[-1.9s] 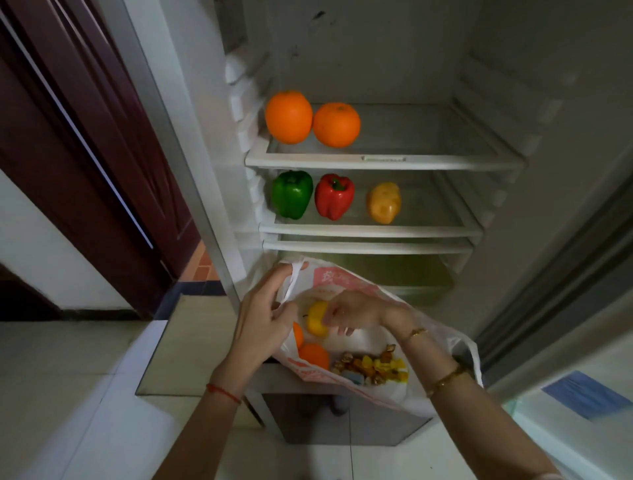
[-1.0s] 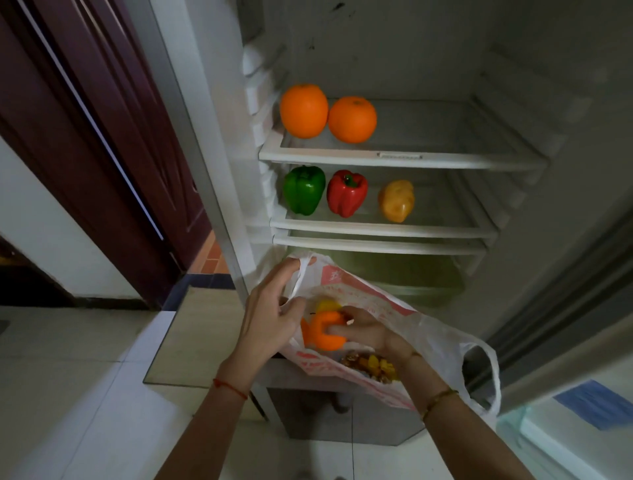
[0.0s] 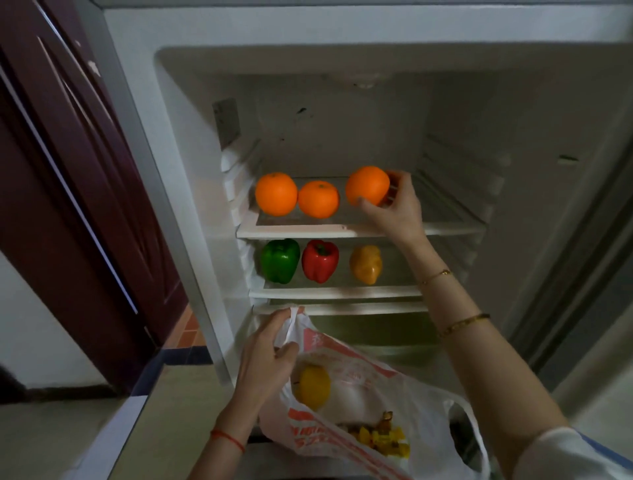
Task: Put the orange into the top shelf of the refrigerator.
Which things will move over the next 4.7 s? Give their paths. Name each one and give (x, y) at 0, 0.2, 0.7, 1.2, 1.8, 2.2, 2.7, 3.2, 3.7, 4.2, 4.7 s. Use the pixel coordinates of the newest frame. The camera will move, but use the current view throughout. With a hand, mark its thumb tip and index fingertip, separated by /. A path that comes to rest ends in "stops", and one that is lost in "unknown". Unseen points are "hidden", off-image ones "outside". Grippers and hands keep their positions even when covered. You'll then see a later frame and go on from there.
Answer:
orange: (291, 404) (291, 404) (291, 404) (291, 404) (291, 404) (291, 404) (291, 404) (291, 404) (276, 410) (307, 372) (397, 231)
white plastic bag with red print: (361, 401) (361, 399) (362, 399) (362, 403) (364, 404) (363, 404) (357, 410) (353, 401) (347, 408) (352, 417) (362, 408)
left hand: (291, 344)/(300, 307) (290, 344)/(296, 304) (295, 345)/(304, 306) (292, 351)/(299, 312) (292, 352)/(303, 314) (291, 352)/(303, 313) (285, 363)/(299, 320) (275, 371)/(283, 329) (269, 372)/(274, 332) (290, 355)/(301, 317) (303, 346)/(312, 306)
right hand: (357, 199)/(385, 173) (352, 203)/(379, 174) (358, 207)/(389, 172) (365, 216)/(374, 172) (354, 211)/(392, 159) (355, 213)/(391, 165) (321, 381)/(318, 372) (285, 425)/(274, 382) (279, 421)/(270, 385) (313, 386)/(315, 343) (392, 242)/(412, 208)

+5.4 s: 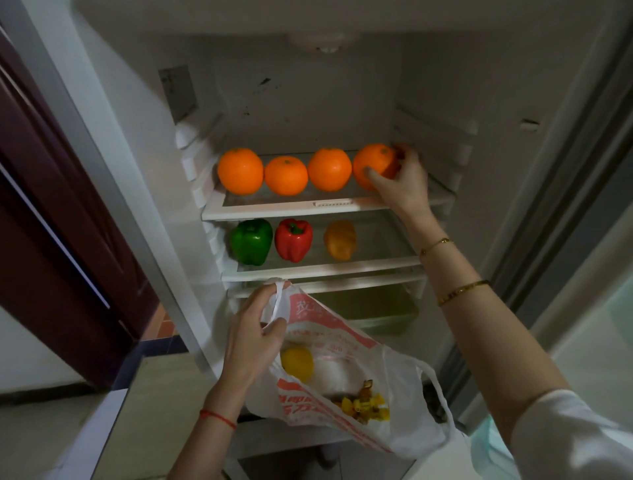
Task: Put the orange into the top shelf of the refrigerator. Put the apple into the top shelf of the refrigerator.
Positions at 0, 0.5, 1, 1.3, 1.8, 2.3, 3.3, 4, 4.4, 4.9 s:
orange: (377, 166) (341, 133) stops
yellow apple: (296, 363) (296, 363) (296, 363) (284, 365) (298, 347) (371, 227) (411, 158) (377, 133) stops
white plastic bag with red print: (342, 374) (340, 379) (336, 379) (330, 377) (334, 378) (350, 376) (356, 375) (351, 373) (344, 381) (342, 377)
left hand: (279, 321)/(282, 281) (275, 334)/(285, 293) (266, 350)/(275, 313) (257, 349)/(263, 315) (276, 337)/(284, 296) (298, 316)/(302, 276) (311, 312)/(313, 273) (296, 319)/(305, 279) (285, 339)/(299, 298) (279, 359)/(286, 319)
right hand: (366, 170)/(397, 147) (331, 270)/(332, 270) (297, 368)/(292, 334) (297, 372)/(286, 340) (293, 363)/(300, 322) (366, 239)/(386, 211) (410, 173)/(443, 156) (380, 207)/(383, 212) (331, 350)/(330, 349) (354, 393)/(352, 385)

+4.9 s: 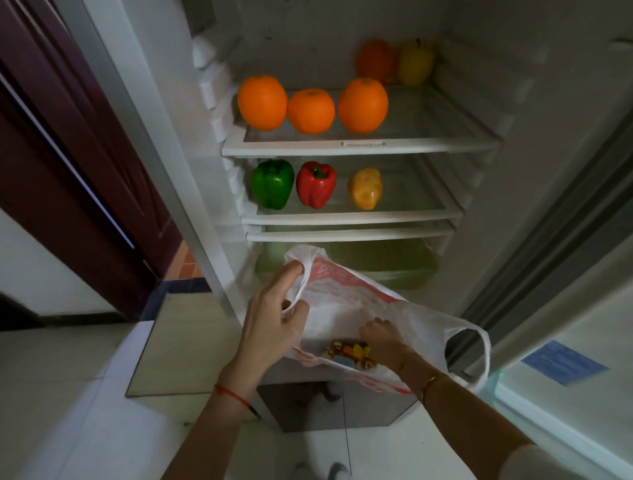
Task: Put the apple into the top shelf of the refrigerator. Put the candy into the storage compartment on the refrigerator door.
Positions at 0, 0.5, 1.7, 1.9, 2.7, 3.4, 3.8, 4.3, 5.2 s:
bunch of gold and yellow wrapped candies: (362, 353) (352, 343) (393, 318) (465, 333) (513, 399) (505, 402) stops
white plastic bag with red print: (361, 322) (362, 321) (366, 345) (369, 347) (377, 347) (377, 352) (370, 349) (363, 332) (367, 337)
left hand: (299, 300)/(308, 263) (312, 301)/(320, 275) (352, 308)/(360, 282) (355, 312)/(365, 281) (354, 319)/(356, 287) (354, 326)/(356, 299) (341, 323)/(343, 294) (339, 317)/(339, 300) (346, 313)/(357, 282)
right hand: (366, 340)/(364, 332) (346, 342)/(355, 332) (384, 321)/(387, 324) (458, 330)/(462, 335) (498, 399)/(518, 409) (525, 362)/(532, 387) (380, 349)/(378, 345) (378, 352)/(368, 336) (359, 357)/(365, 332)

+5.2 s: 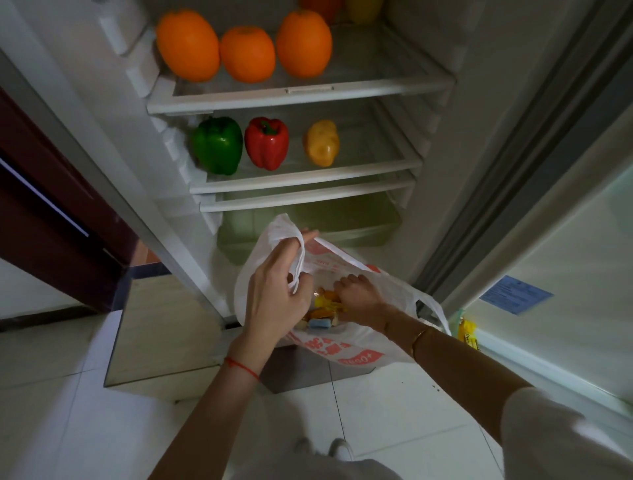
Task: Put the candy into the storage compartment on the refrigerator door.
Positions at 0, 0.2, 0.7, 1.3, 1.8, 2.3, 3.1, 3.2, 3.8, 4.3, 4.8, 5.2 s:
yellow and gold wrapped candies: (326, 300) (324, 290) (403, 292) (508, 339) (473, 329) stops
blue and gold wrapped candies: (319, 321) (319, 321) (319, 321) (319, 321) (319, 321) (319, 321) (319, 321) (319, 321) (322, 296) (390, 291) (515, 336) (489, 339)
white plastic bag with red print: (331, 294) (326, 298) (340, 307) (355, 310) (354, 308) (344, 309) (323, 296) (323, 295) (328, 305) (337, 316) (353, 318) (356, 315)
left hand: (308, 273)/(318, 240) (309, 271)/(316, 241) (330, 271)/(340, 246) (356, 274)/(365, 246) (354, 276)/(366, 247) (327, 275)/(330, 265) (293, 283)/(291, 273) (293, 283)/(292, 269) (303, 278)/(298, 271) (330, 281)/(340, 260) (362, 281)/(371, 264) (364, 282)/(376, 258)
right hand: (333, 315)/(337, 290) (320, 307)/(334, 295) (395, 299)/(394, 306) (494, 340)/(512, 368) (455, 329)/(473, 348) (415, 302)/(413, 308) (310, 326)/(316, 311) (310, 323)/(317, 306) (318, 308)/(329, 313) (385, 300)/(384, 306) (501, 342)/(510, 355) (477, 344)/(503, 361)

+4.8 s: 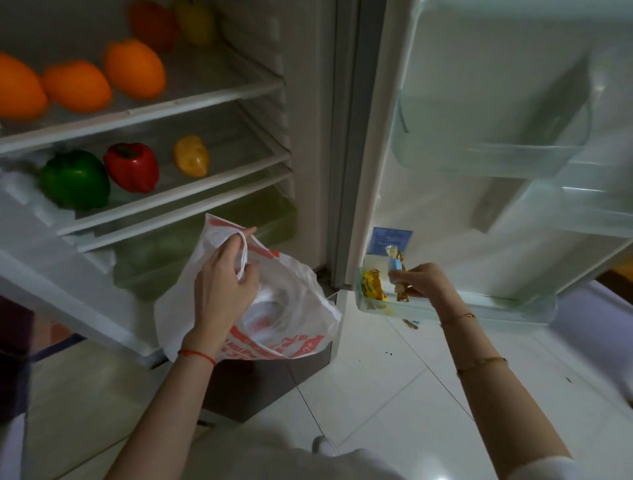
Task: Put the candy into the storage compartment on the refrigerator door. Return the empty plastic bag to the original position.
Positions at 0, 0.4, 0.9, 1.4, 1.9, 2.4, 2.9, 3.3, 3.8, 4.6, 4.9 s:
blue and gold wrapped candies: (398, 270) (385, 282) (392, 296) stops
white plastic bag with red print: (252, 297) (251, 297) (250, 296) (252, 298) (218, 312) (162, 437) (68, 478) (42, 419) (88, 364) (95, 385) (95, 385)
left hand: (252, 262)/(255, 244) (254, 263)/(258, 239) (234, 270)/(235, 261) (196, 276)/(191, 290) (44, 352)/(52, 373) outside outside outside outside outside outside
right hand: (389, 279)/(398, 287) (379, 289)/(398, 295) (361, 265)/(381, 285) (301, 292)/(310, 297) (225, 286)/(241, 293) (95, 383)/(122, 381) outside/(0, 403) outside (34, 343)/(29, 318) outside (1, 392)/(27, 349)

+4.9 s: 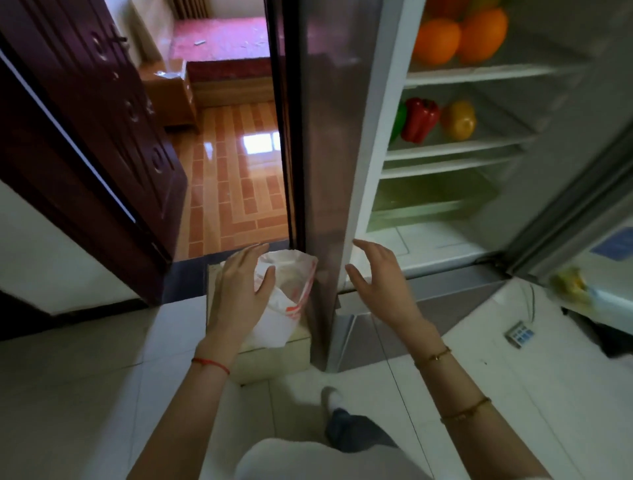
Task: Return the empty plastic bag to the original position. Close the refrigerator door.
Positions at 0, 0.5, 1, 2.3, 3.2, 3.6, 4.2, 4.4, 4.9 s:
refrigerator door: (598, 242) (598, 242) (598, 242) (598, 242) outside outside outside outside (612, 242)
left hand: (270, 268)/(266, 247) (358, 309)/(359, 291) (594, 435)/(586, 400) outside outside outside outside outside outside
right hand: (346, 266)/(354, 242) (492, 343)/(502, 320) outside outside outside outside outside outside outside

